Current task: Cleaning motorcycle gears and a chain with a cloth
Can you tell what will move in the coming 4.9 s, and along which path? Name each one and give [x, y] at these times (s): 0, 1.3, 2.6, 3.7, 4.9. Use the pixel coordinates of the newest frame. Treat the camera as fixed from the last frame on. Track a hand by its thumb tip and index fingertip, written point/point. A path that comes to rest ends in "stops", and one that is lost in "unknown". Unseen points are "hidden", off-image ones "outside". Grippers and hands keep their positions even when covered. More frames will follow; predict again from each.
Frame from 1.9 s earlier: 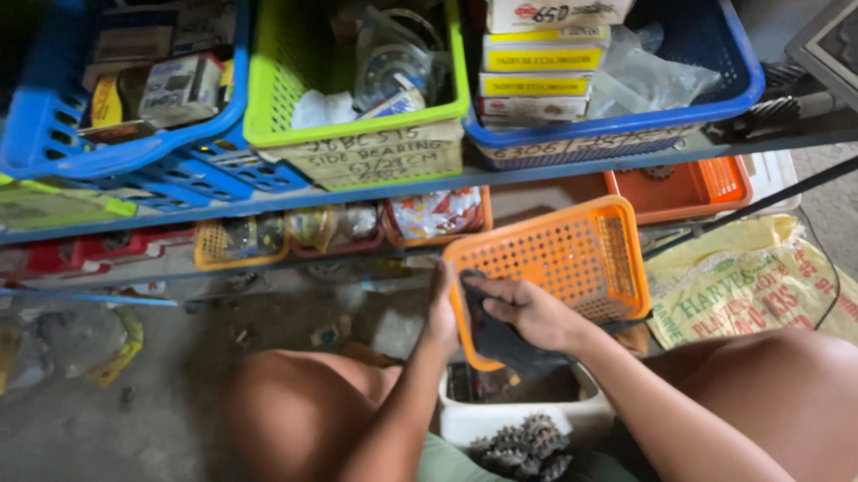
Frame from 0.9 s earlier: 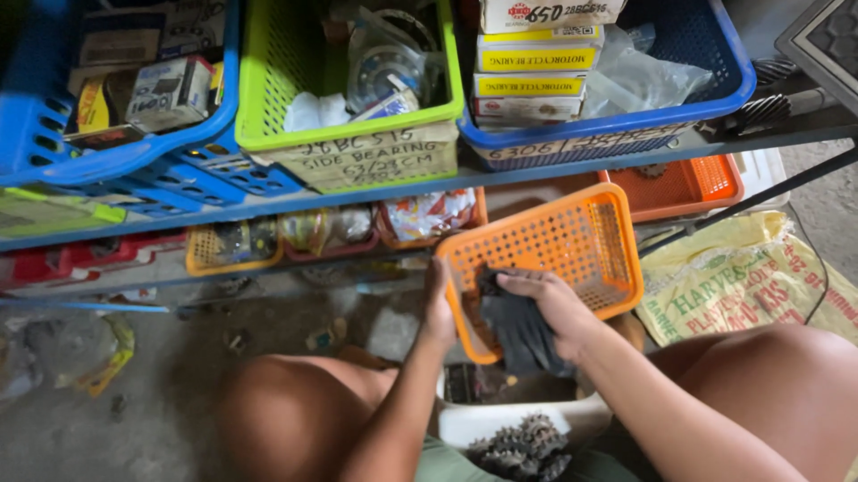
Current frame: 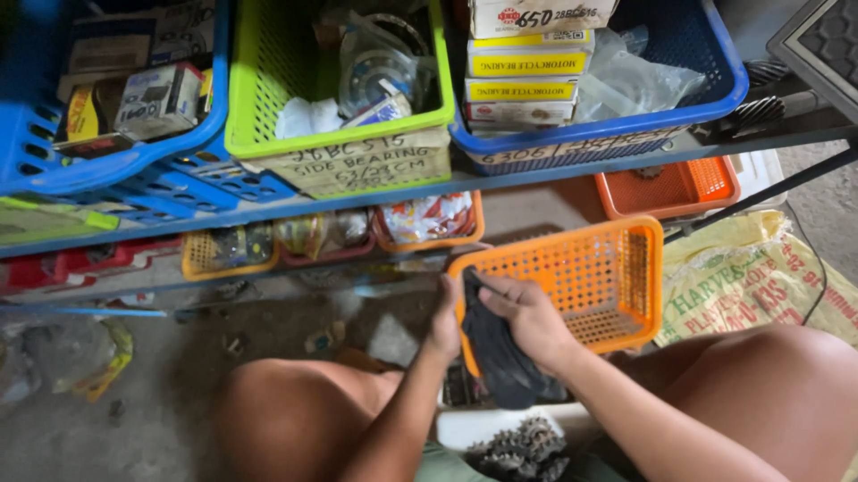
orange perforated plastic basket: [560, 292] [537, 282] [532, 275] [538, 272] [531, 282]
black cleaning cloth: [503, 348] [510, 336] [517, 319] [508, 327] [481, 345]
left hand: [440, 263]/[473, 242] [471, 266]/[488, 244] [429, 245]/[446, 241] [443, 243]/[458, 238] [446, 247]/[450, 238]
right hand: [484, 294]/[469, 288] [506, 278]/[483, 264] [525, 266]/[510, 270] [512, 267]/[498, 290] [480, 328]/[475, 316]

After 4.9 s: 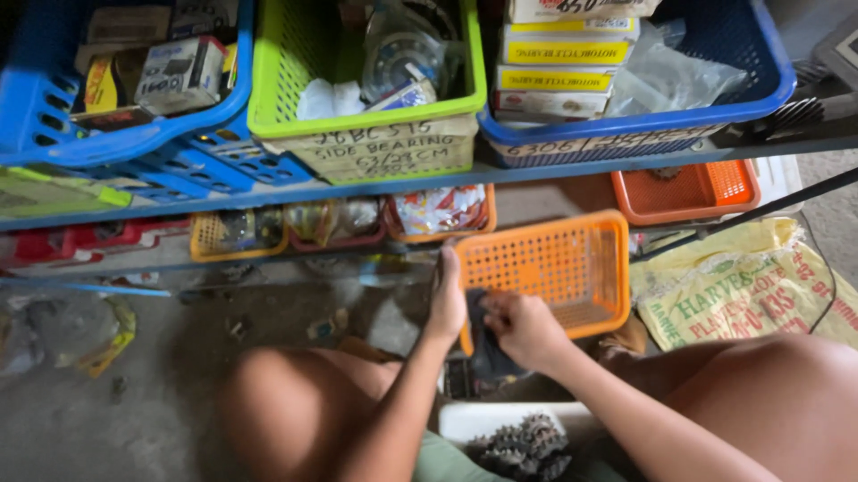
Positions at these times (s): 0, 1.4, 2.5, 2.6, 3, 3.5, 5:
orange perforated plastic basket: [542, 280] [553, 280] [519, 265] [523, 269] [525, 270] [524, 266] [529, 272]
black cleaning cloth: [488, 341] [513, 345] [578, 289] [563, 294] [480, 311] [556, 260] [483, 301]
left hand: [456, 241]/[460, 232] [469, 232]/[471, 222] [434, 242]/[446, 225] [435, 244]/[450, 227] [447, 259]/[454, 247] [444, 251]/[457, 242] [441, 253]/[445, 248]
right hand: [487, 324]/[483, 312] [494, 280]/[483, 270] [577, 239]/[583, 237] [558, 264]/[564, 259] [475, 331]/[485, 327] [564, 267]/[558, 271] [496, 328]/[482, 318]

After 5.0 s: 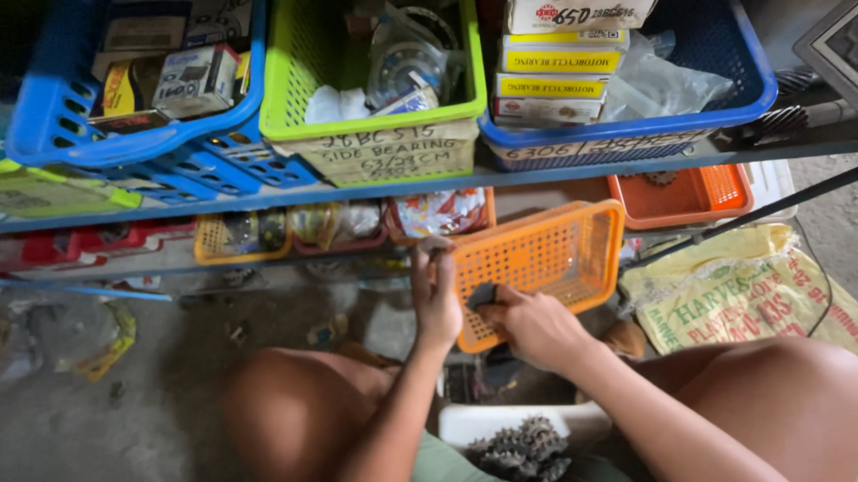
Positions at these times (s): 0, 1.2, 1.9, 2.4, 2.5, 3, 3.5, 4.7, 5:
orange perforated plastic basket: [535, 273] [561, 280] [565, 268] [561, 276] [564, 276] [559, 275] [556, 280] [554, 275] [559, 281]
black cleaning cloth: [488, 303] [508, 324] [531, 275] [561, 304] [564, 304] [562, 300] [512, 304] [564, 276] [576, 299]
left hand: [448, 254]/[452, 248] [485, 301]/[483, 251] [488, 273]/[491, 257] [488, 268]/[476, 261] [489, 267]/[476, 263] [481, 266]/[469, 266] [488, 270]/[479, 260] [474, 264]/[476, 252] [463, 271]/[467, 262]
right hand: [501, 330]/[486, 320] [502, 332]/[488, 308] [519, 277]/[524, 253] [497, 330]/[492, 316] [500, 333]/[488, 320] [494, 322]/[483, 316] [504, 310]/[502, 309] [516, 259]/[522, 277] [492, 294]/[503, 314]

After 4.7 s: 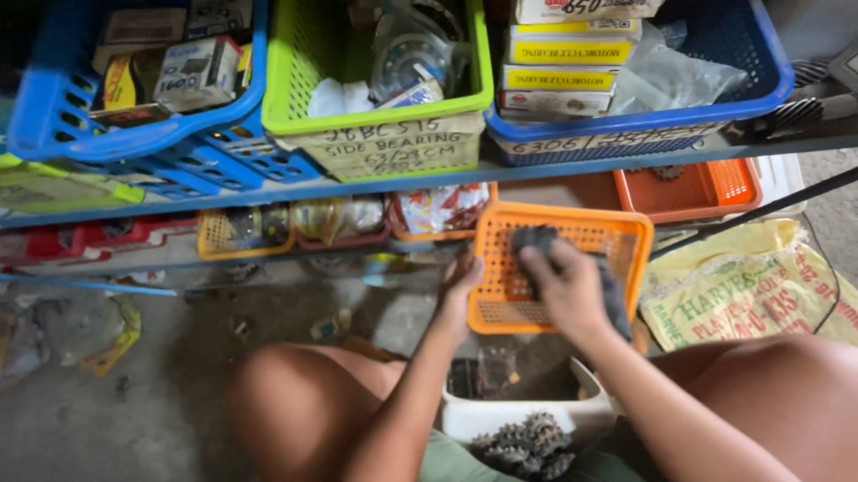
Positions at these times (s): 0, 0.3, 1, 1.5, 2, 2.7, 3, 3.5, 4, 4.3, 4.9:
orange perforated plastic basket: [559, 270] [564, 277] [568, 279] [583, 290] [581, 287] [564, 277] [571, 284] stops
black cleaning cloth: [570, 270] [581, 294] [585, 289] [603, 303] [604, 303] [542, 328] [549, 332] [546, 322] [555, 331] [574, 309] [573, 308]
left hand: [479, 258]/[481, 246] [467, 266]/[472, 257] [484, 263]/[483, 257] [514, 260]/[509, 248] [508, 262]/[502, 250] [528, 287]/[520, 239] [505, 278]/[507, 242] [496, 267]/[498, 247] [503, 275]/[506, 252] stops
right hand: [522, 253]/[527, 272] [497, 289]/[507, 309] [509, 289]/[519, 304] [514, 320]/[522, 324] [507, 314]/[524, 324] [513, 289]/[524, 290] [517, 302]/[540, 318] [518, 281]/[526, 289] [505, 297]/[522, 307] [499, 310]/[519, 330] [505, 312]/[529, 331]

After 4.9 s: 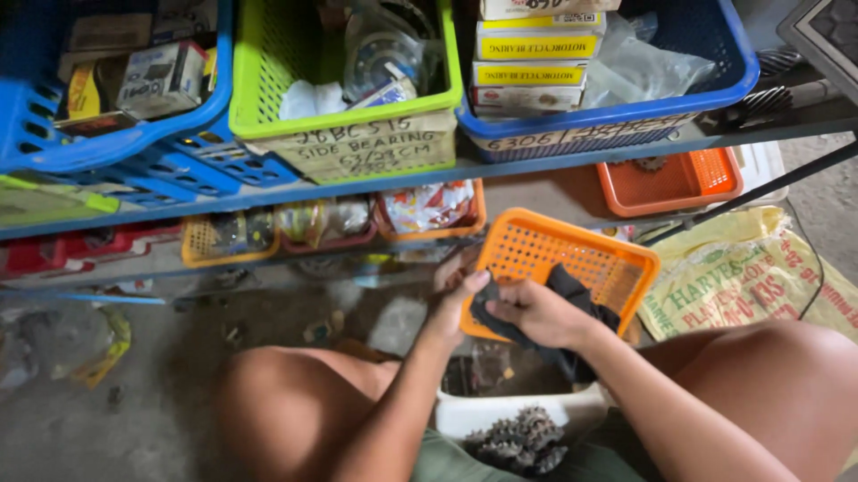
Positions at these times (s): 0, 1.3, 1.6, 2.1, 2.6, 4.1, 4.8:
orange perforated plastic basket: [559, 281] [561, 279] [560, 281] [550, 272] [555, 286] [493, 355] [494, 285]
black cleaning cloth: [558, 303] [552, 323] [571, 301] [536, 309] [537, 334] [543, 316] [516, 292]
left hand: [491, 273]/[492, 249] [487, 277]/[493, 259] [493, 275]/[495, 258] [480, 278]/[480, 249] [477, 281]/[483, 262] [508, 306]/[509, 253] [428, 240]/[418, 215]
right hand: [491, 310]/[515, 328] [512, 293]/[519, 313] [483, 312]/[502, 320] [510, 283]/[530, 305] [483, 302]/[490, 310] [532, 299]/[551, 287] [491, 326]/[502, 325]

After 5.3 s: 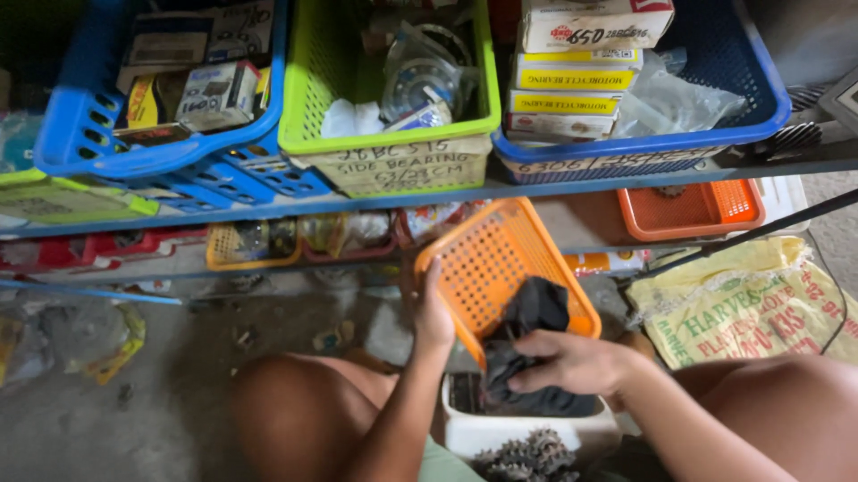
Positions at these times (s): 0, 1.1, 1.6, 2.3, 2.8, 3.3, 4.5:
orange perforated plastic basket: [507, 285] [541, 320] [547, 331] [534, 313] [551, 331] [556, 333] [540, 329]
black cleaning cloth: [536, 337] [543, 346] [549, 358] [539, 346] [545, 390] [543, 389] [525, 361]
left hand: [434, 265]/[432, 248] [483, 278]/[471, 263] [483, 286]/[472, 267] [477, 292]/[471, 263] [495, 276]/[501, 269] [491, 271]/[496, 283] [471, 262]/[478, 254]
right hand: [519, 388]/[506, 384] [531, 293]/[543, 249] [526, 303]/[531, 276] [518, 302]/[534, 269] [504, 339]/[492, 314] [500, 335]/[500, 325] [518, 308]/[530, 306]

